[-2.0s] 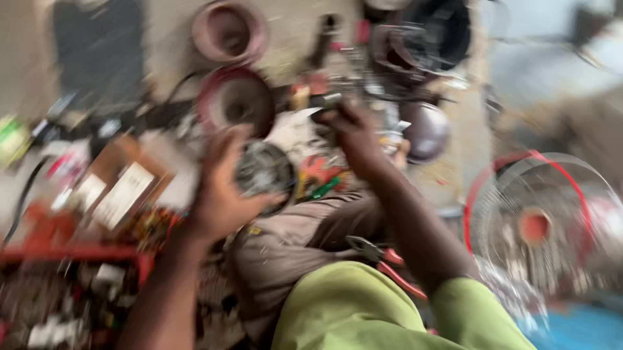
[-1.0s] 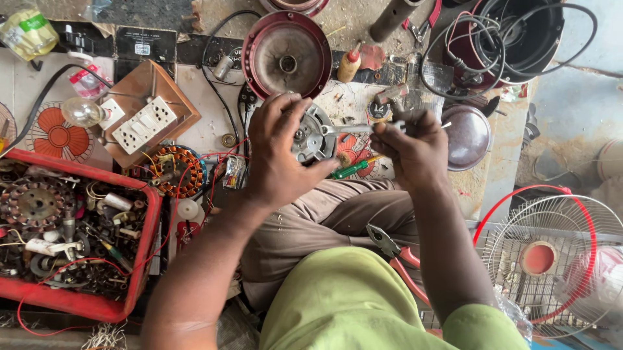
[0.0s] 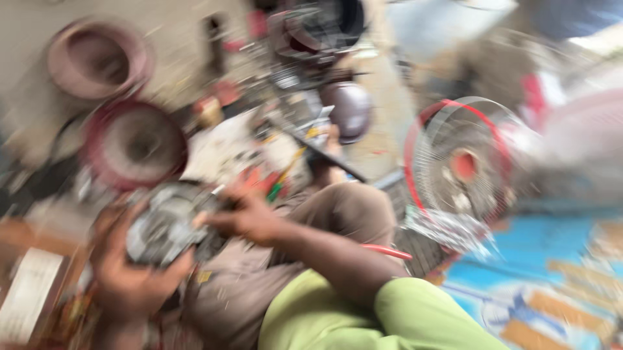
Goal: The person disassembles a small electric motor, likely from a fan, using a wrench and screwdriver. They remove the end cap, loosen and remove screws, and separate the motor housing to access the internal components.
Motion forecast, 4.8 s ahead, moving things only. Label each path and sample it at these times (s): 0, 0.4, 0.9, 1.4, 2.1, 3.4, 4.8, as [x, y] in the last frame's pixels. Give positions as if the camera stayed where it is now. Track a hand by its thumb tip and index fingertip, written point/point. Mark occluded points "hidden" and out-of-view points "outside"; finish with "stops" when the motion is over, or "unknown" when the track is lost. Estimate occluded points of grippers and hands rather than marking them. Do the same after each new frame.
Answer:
grey metal electric motor: [165, 226] [161, 227] [165, 221] [168, 221] [172, 220] [177, 212] [176, 205]
silver combination wrench: hidden hidden hidden hidden hidden [279, 160] [241, 153]
left hand: [186, 249]/[143, 205] [180, 246]/[137, 208] [178, 244]/[139, 195] [186, 239]/[143, 198] [193, 235]/[146, 200] [205, 226]/[157, 174] [203, 224]/[158, 177]
right hand: [199, 223]/[197, 213] [186, 212]/[183, 196] [190, 208]/[187, 176] [196, 207]/[184, 178] [208, 206]/[184, 172] [274, 138]/[268, 134] [246, 142]/[262, 119]

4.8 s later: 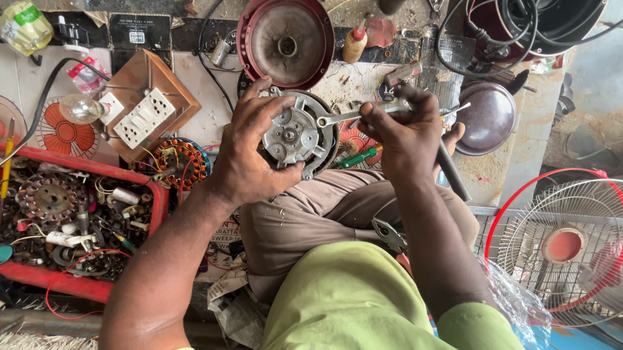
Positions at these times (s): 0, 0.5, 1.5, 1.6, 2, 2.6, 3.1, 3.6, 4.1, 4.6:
grey metal electric motor: [294, 133] [295, 131] [293, 132] [295, 131] [278, 130] [285, 145] [285, 145] [297, 136] [299, 132] [305, 127]
silver combination wrench: [360, 114] [334, 147] [359, 149] [361, 150] [370, 150] stops
red-handled combination pliers: [395, 243] [395, 243] [395, 243] [395, 243] [435, 290] [420, 293] [420, 156] [317, 84] [282, 90] [269, 105]
left hand: [297, 160]/[291, 97] [301, 148]/[289, 92] [299, 149]/[282, 99] [297, 150]/[280, 100] [286, 146]/[268, 98] [383, 257]/[409, 206] [343, 176]/[275, 92] [335, 138]/[304, 82] [337, 136]/[302, 78] [337, 137]/[300, 83]
right hand: [374, 106]/[402, 93] [342, 158]/[339, 172] [453, 215]/[456, 225] [437, 251]/[444, 261] [437, 299]/[428, 293] outside/[429, 225] [595, 57]/[597, 56] outside [364, 19]/outside [311, 51]/[269, 22]

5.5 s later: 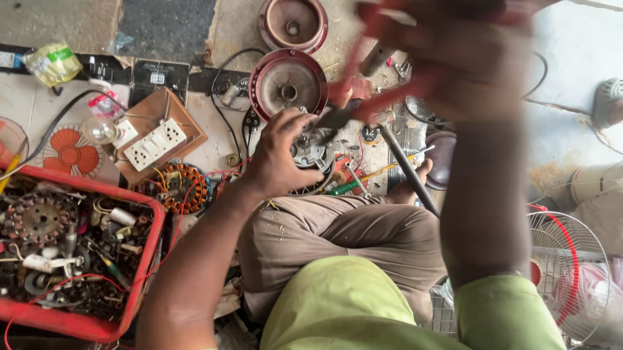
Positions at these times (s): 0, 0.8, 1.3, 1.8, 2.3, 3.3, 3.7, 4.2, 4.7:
grey metal electric motor: [308, 144] [309, 109] [311, 116] [312, 121] [314, 128] [313, 148] [312, 147] [316, 152] [320, 151]
silver combination wrench: [357, 181] [357, 181] [357, 181] [357, 181] [357, 181] [412, 128] [355, 113] [345, 168] [385, 158]
red-handled combination pliers: [370, 92] [410, 273] stops
short yellow-handled tool: [330, 178] [330, 178] [330, 178] [335, 172] [367, 167] [353, 156] stops
left hand: [319, 168]/[313, 113] [312, 75]/[311, 69] unknown
right hand: [410, 51]/[404, 14] [328, 169]/[336, 165] [326, 164]/[334, 166] [328, 159]/[331, 160] [360, 150]/[364, 152] [411, 118]/[410, 113] [354, 99]/[355, 72] [359, 181]/[361, 181] [419, 156]/[416, 153]

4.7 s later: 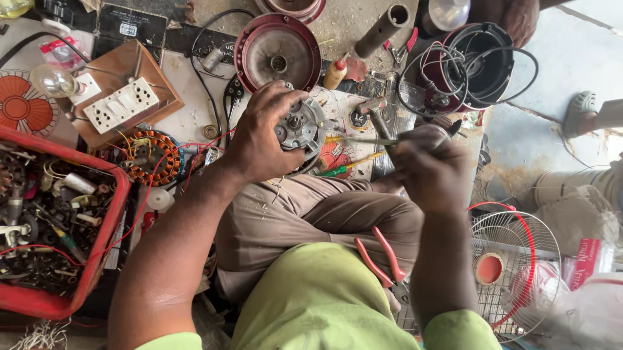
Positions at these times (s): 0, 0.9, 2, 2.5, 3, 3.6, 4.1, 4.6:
silver combination wrench: [368, 141] [339, 92] [352, 129] [342, 120] [346, 136] [315, 161] [331, 165] [358, 97]
left hand: [300, 146]/[303, 95] [317, 158]/[306, 92] [235, 256]/[71, 144] unknown
right hand: [402, 143]/[400, 140] [347, 81]/[362, 53] [371, 137]/[372, 124] [360, 117]/[359, 107] [355, 139]/[357, 146] [311, 184]/[300, 178] [335, 159]/[327, 158] [359, 93]/[389, 44]

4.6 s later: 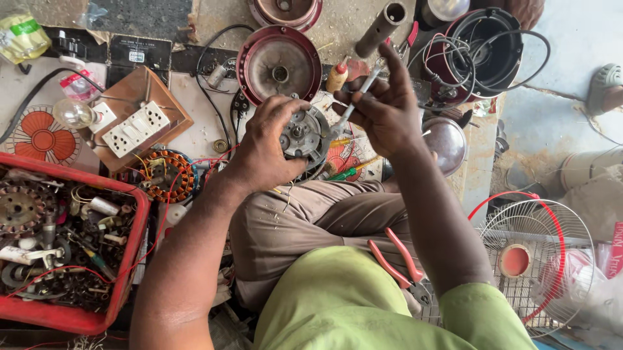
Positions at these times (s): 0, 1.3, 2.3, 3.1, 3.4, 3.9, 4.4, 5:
silver combination wrench: [356, 100] [359, 126] [383, 143] [318, 149] [322, 141] [336, 156] [342, 141] [326, 143]
left hand: [302, 155]/[305, 105] [302, 154]/[305, 103] [316, 164]/[297, 100] [305, 165]/[304, 111] [302, 166]/[303, 111] [307, 157]/[303, 109] [305, 169]/[310, 113] [299, 172]/[307, 116]
right hand: [358, 96]/[384, 45] [375, 124]/[391, 111] [401, 148]/[401, 140] [327, 141]/[322, 135] [323, 140]/[322, 130] [324, 134]/[329, 152] [348, 142]/[350, 135] [322, 143]/[327, 131]

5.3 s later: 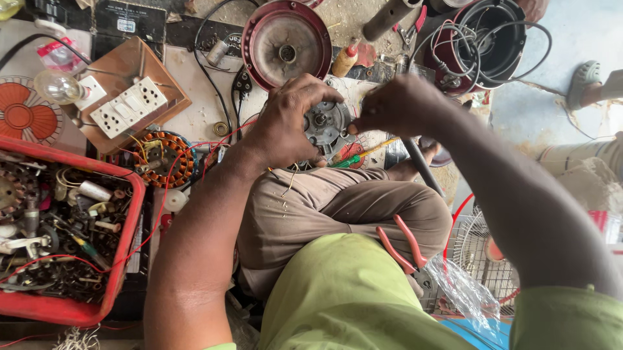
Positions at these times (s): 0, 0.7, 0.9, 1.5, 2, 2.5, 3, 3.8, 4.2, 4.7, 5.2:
silver combination wrench: [350, 129] [393, 130] [386, 92] [368, 104] [349, 171] [383, 123] [366, 92] [369, 135] [361, 122] [357, 124] [354, 164]
left hand: [324, 157]/[339, 101] [331, 154]/[337, 100] [336, 151]/[336, 94] [333, 154]/[330, 93] [334, 150]/[326, 90] [326, 149]/[329, 91] [330, 154]/[331, 91] [329, 148]/[327, 88] [323, 151]/[332, 93] [322, 152]/[332, 93] [326, 146]/[327, 86]
right hand: [349, 131]/[371, 124] [404, 113]/[411, 91] [401, 77]/[421, 52] [387, 93]/[407, 78] [352, 187]/[352, 192] [412, 101]/[411, 102] [381, 72]/[386, 71] [386, 141]/[380, 135] [376, 124]/[373, 118] [373, 129]/[369, 123] [348, 178]/[339, 182]

